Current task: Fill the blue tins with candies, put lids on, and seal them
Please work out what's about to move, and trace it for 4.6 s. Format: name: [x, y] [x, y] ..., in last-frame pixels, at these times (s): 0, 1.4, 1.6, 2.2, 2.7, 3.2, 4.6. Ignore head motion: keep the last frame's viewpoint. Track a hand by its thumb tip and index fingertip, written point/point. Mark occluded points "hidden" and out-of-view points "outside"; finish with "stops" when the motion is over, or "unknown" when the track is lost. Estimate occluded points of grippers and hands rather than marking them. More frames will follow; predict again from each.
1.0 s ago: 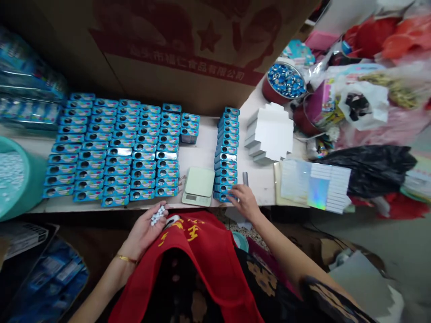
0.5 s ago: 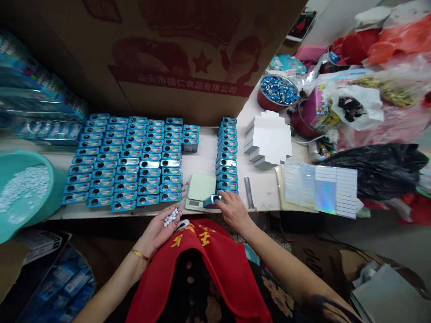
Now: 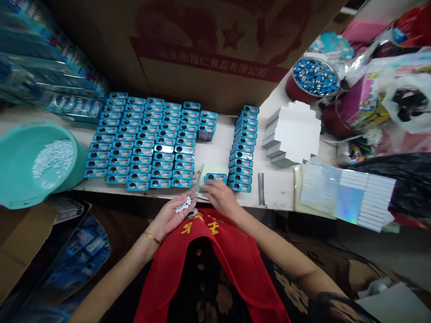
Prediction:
blue candy tin: [215, 179] [209, 158] [202, 140] [205, 137] stops
blue candy tin: [240, 188] [240, 188] [240, 188] [239, 183] [217, 180] stops
handful of white candies: [184, 205] [178, 207] [174, 208] [182, 205] [180, 208] [178, 210] [201, 189]
left hand: [187, 201]/[190, 194] [182, 202]/[186, 196] [179, 202]/[181, 196] [186, 200]/[190, 195] [183, 203]/[186, 198] [181, 204]/[185, 196] [207, 187]/[208, 180]
right hand: [203, 195]/[199, 188] [213, 162]/[210, 153] [207, 144]/[204, 138] [236, 189]/[236, 186] [219, 186]/[215, 184] [236, 179]/[233, 176] [208, 187]/[204, 186]

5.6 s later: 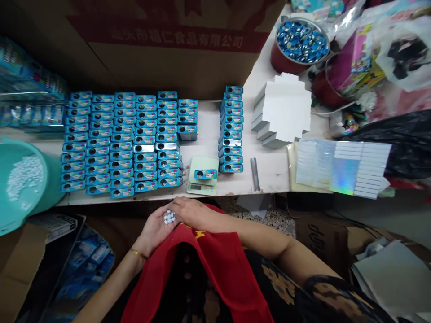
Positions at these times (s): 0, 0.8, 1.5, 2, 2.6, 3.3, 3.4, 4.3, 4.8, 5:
handful of white candies: [169, 216] [184, 192] [174, 199] [151, 219] [151, 215] [162, 220] [161, 225] [170, 218] [166, 216] [166, 212]
left hand: [170, 204]/[174, 200] [187, 182]/[194, 178] [179, 188]/[182, 183] [155, 209]/[156, 203] [154, 206]/[155, 201] [165, 202]/[174, 197] [162, 207]/[174, 199] [173, 204]/[180, 202] [170, 203]/[174, 199] [167, 203]/[169, 199]
right hand: [174, 214]/[168, 209] [197, 181]/[193, 180] [208, 171]/[202, 170] [181, 166]/[186, 164] [186, 153]/[188, 152] [167, 217]/[166, 219] [165, 220]/[163, 224] [203, 179]/[198, 176] [218, 166]/[214, 165] [227, 166]/[223, 165]

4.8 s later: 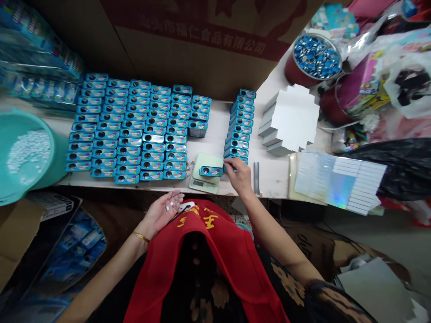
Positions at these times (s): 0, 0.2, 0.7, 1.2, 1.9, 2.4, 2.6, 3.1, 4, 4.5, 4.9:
blue candy tin: [211, 171] [211, 171] [209, 171] [196, 134] stops
blue candy tin: [236, 161] [236, 161] [236, 161] [236, 161] [215, 173] [211, 173] stops
handful of white candies: [169, 206] [169, 203] [171, 199] [164, 200] [177, 198] hidden hidden hidden hidden hidden hidden
left hand: [174, 194]/[179, 191] [171, 194]/[173, 191] [172, 198]/[173, 190] [164, 198]/[165, 189] [176, 196]/[177, 187] [168, 193]/[178, 190] [167, 194]/[177, 190] [166, 193]/[174, 190] [27, 159]/[13, 158] [55, 145]/[54, 145] outside
right hand: [227, 164]/[222, 163] [234, 165]/[230, 163] [213, 176]/[210, 165] [213, 142]/[209, 136] [220, 176]/[216, 175] unknown

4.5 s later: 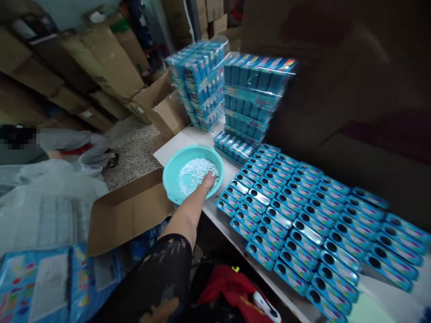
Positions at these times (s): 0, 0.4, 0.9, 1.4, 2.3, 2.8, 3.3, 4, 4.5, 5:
handful of white candies: hidden [187, 174] [272, 279] outside outside outside outside outside outside outside
left hand: [217, 175]/[214, 172] [185, 169]/[190, 167] [282, 267]/[282, 271] outside outside outside outside outside outside outside

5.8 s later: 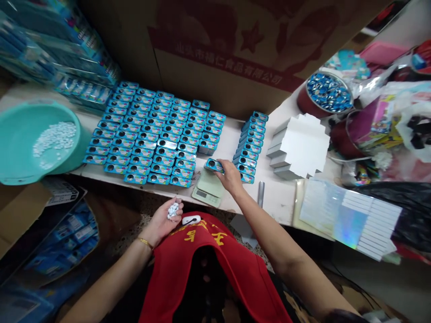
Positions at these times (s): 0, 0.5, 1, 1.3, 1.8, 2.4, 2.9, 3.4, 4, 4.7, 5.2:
blue candy tin: [215, 165] [206, 153] stops
blue candy tin: [245, 178] [240, 170] [233, 179] [217, 179] [230, 183] stops
handful of white candies: [173, 210] [168, 211] [185, 205] [190, 204] [194, 204] [199, 205] [205, 198] [204, 192] [193, 207] [187, 214] [190, 214]
left hand: [178, 200]/[178, 201] [173, 202]/[172, 202] [192, 196]/[193, 195] [197, 193]/[197, 194] [207, 193]/[205, 194] [201, 196]/[204, 194] [210, 189]/[212, 189] [208, 185]/[211, 183] [195, 196]/[199, 195] [191, 203]/[194, 203] [193, 206]/[196, 205]
right hand: [216, 172]/[216, 161] [230, 173]/[228, 167] [235, 184]/[231, 182] [222, 183]/[220, 179] unknown

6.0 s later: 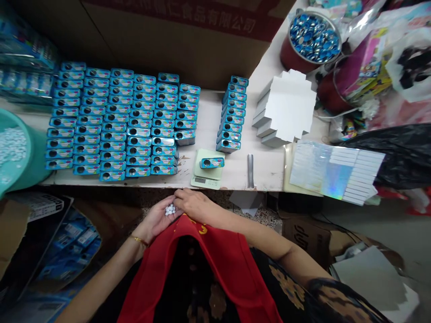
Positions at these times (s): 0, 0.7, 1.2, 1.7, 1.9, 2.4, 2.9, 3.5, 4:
blue candy tin: [212, 162] [212, 162] [212, 162] [207, 162] [187, 150] [185, 143] stops
blue candy tin: [230, 144] [230, 144] [230, 144] [230, 144] [230, 144] [226, 146] [216, 158] [214, 163] [214, 163]
handful of white candies: [170, 210] [183, 187] [153, 196] [151, 201] [146, 200] [149, 198] [159, 194] stops
left hand: [175, 199]/[177, 195] [187, 180]/[192, 176] [156, 189]/[159, 182] [151, 193]/[155, 185] [147, 193]/[151, 185] [151, 191]/[155, 182] [160, 186]/[164, 180] stops
right hand: [178, 207]/[178, 207] [204, 170]/[201, 171] [231, 162]/[229, 157] [212, 166]/[208, 156] [195, 156]/[190, 145] [225, 150]/[223, 145] [223, 162]/[218, 160] [230, 162]/[227, 159] [227, 163]/[224, 160]

